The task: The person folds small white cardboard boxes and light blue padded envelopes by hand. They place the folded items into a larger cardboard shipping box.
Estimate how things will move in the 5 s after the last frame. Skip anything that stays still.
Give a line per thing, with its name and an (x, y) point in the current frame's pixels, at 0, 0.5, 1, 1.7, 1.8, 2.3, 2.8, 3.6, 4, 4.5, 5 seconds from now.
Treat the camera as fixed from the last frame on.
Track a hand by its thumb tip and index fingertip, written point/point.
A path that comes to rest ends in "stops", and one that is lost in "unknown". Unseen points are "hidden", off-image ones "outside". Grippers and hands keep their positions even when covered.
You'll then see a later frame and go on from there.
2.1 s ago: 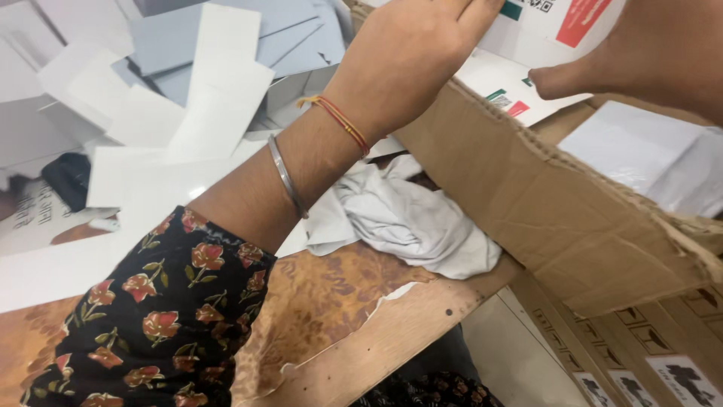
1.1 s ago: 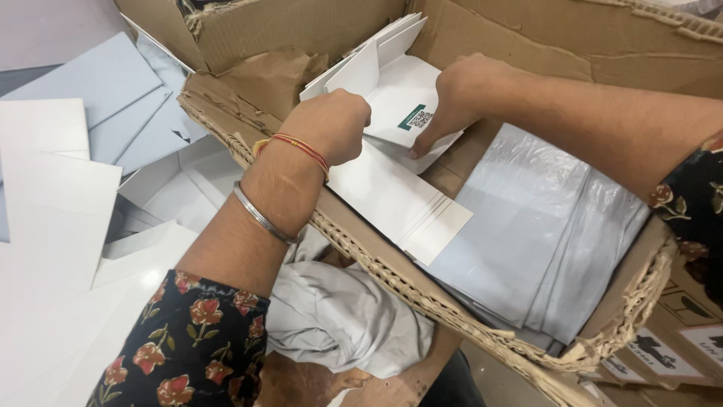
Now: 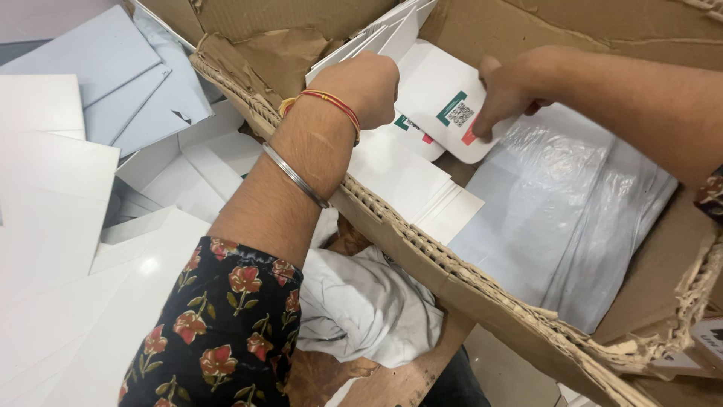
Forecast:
white folded box with QR code: (443, 96) (459, 91) (445, 70) (444, 62) (440, 65) (462, 92) hidden hidden hidden hidden hidden
pile of white card sheets: (62, 260) (62, 260) (62, 260) (62, 260) (62, 260) (62, 260) (62, 260) (113, 307) (83, 330) outside outside
left hand: (372, 109)/(384, 103) (371, 116)/(380, 106) (391, 127)/(404, 102) (395, 124)/(404, 105) (393, 123)/(402, 105) (396, 73)/(407, 63) (134, 268)/(122, 258) outside outside outside outside
right hand: (485, 142)/(493, 83) (499, 139)/(517, 109) (482, 118)/(486, 76) (492, 143)/(483, 80) (490, 138)/(482, 74) (457, 95)/(460, 19) (134, 299)/(133, 256) (16, 403)/(50, 303) (27, 332)/(68, 249) outside outside

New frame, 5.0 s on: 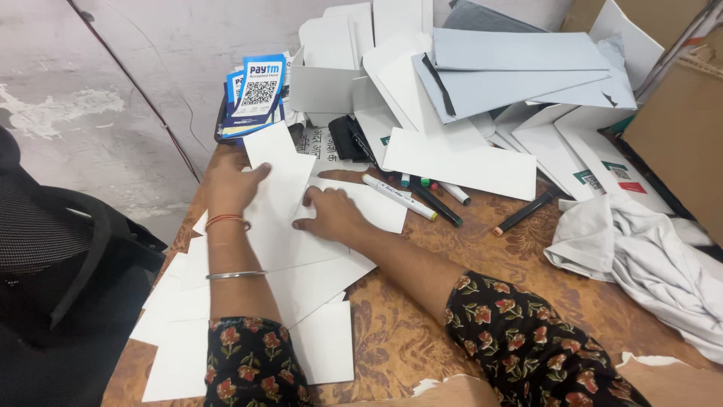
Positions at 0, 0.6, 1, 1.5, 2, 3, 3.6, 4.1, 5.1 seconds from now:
pile of white card sheets: (271, 266) (273, 249) stops
light blue envelope: (503, 90) (503, 90) (503, 90) (512, 89) (486, 57) (430, 124) (442, 140) (445, 141) (455, 145)
left hand: (269, 167)/(242, 157) (404, 190)/(398, 166) (470, 180)/(474, 162) (470, 185)/(478, 171) (429, 127)/(407, 124) (339, 124)/(337, 122) (425, 126)/(411, 119) (438, 140)/(440, 133) (391, 141)/(383, 131)
right hand: (297, 223)/(307, 197) (516, 135)/(532, 126) (573, 141)/(586, 134) (510, 112)/(502, 92) (540, 53)/(533, 54) (517, 90)/(516, 94) (515, 110)/(518, 112) (448, 130)/(441, 119) (518, 149)/(535, 123)

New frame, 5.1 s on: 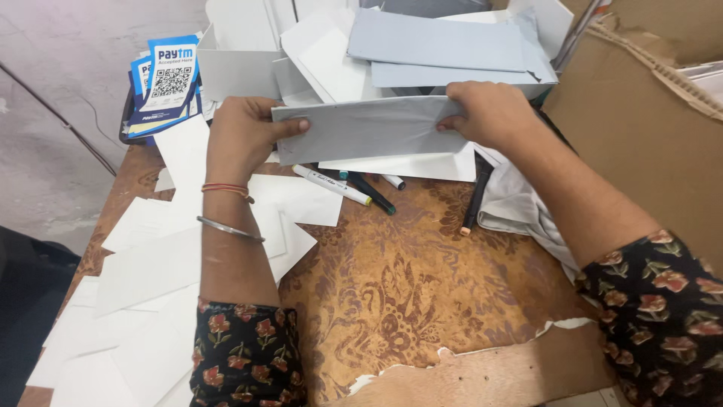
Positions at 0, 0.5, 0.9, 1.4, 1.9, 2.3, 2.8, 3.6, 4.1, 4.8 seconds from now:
light blue envelope: (371, 128) (665, 28) outside outside outside outside outside hidden hidden hidden
light blue envelope: (441, 41) (441, 41) (441, 41) (441, 41) (441, 41) (441, 41) (441, 41) (434, 51) (431, 51) (318, 102)
left hand: (305, 128)/(296, 118) (464, 23)/(442, 29) outside outside (660, 126)/(629, 120) (705, 115)/(675, 101) (636, 63)/(631, 60) (353, 163)/(358, 156) (363, 169)/(369, 155) (307, 119)/(307, 108)

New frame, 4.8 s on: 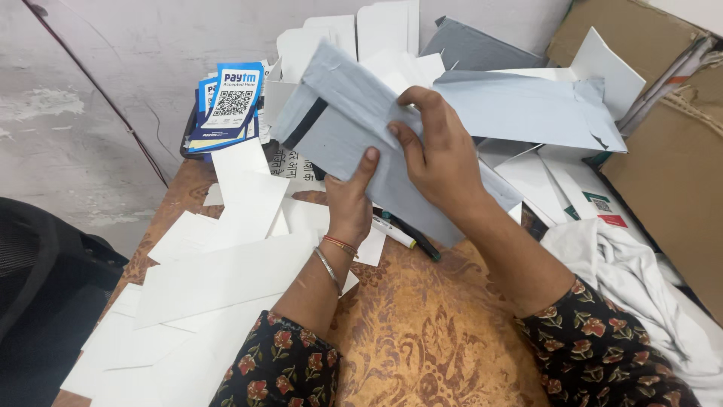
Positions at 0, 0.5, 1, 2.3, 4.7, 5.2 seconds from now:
light blue envelope: (378, 136) (356, 153) (330, 153) (414, 112) outside outside
left hand: (370, 153)/(367, 140) (318, 141)/(327, 140) (280, 151)/(301, 148) (369, 156)/(368, 125) outside outside
right hand: (387, 131)/(402, 98) (413, 141)/(412, 122) (351, 199)/(349, 145) (421, 111)/(490, 52) unknown

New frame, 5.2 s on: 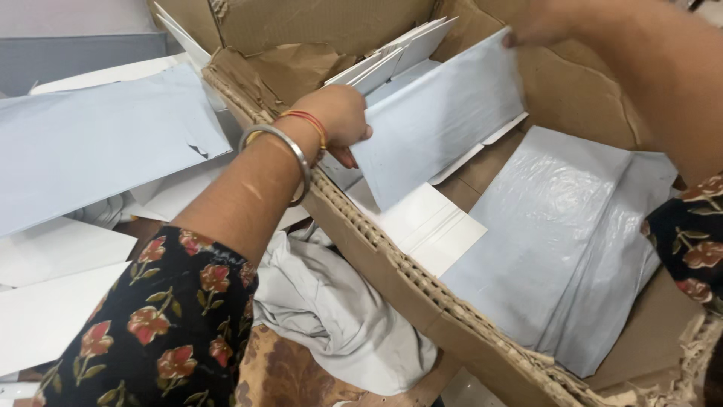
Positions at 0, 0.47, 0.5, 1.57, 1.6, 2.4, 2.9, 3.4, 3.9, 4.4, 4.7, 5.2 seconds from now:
light blue envelope: (438, 119) (415, 132) (415, 130) (403, 108) (402, 106) (368, 154) hidden hidden hidden hidden hidden hidden
light blue envelope: (102, 141) (102, 141) (102, 141) (102, 141) (102, 141) (102, 141) (102, 141) (71, 184) outside outside outside outside
left hand: (369, 132)/(357, 135) (362, 147)/(338, 148) (363, 147)/(337, 145) (378, 144)/(363, 142) (378, 143)/(372, 142) (121, 173)/(134, 159) outside outside outside outside outside outside
right hand: (513, 54)/outside (459, 177)/(432, 123) (459, 177)/(431, 124) (416, 166)/(416, 138) (417, 166)/(416, 138) (307, 108)/(307, 56) (6, 310)/outside outside outside outside outside (48, 219)/(47, 220)

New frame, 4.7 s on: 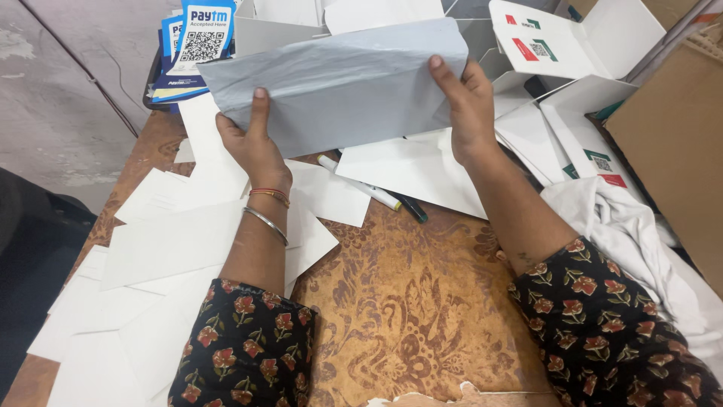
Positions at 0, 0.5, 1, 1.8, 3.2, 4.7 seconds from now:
light blue envelope: (339, 88) (375, 117) (392, 116) (398, 113) (484, 72) outside
left hand: (260, 91)/(244, 95) (277, 99)/(265, 101) (376, 111)/(376, 100) (372, 121)/(353, 126) (414, 26)/(419, 41) outside
right hand: (439, 63)/(437, 64) (476, 78)/(473, 78) (473, 71)/(498, 60) (386, 107)/(411, 120) (655, 187)/outside outside

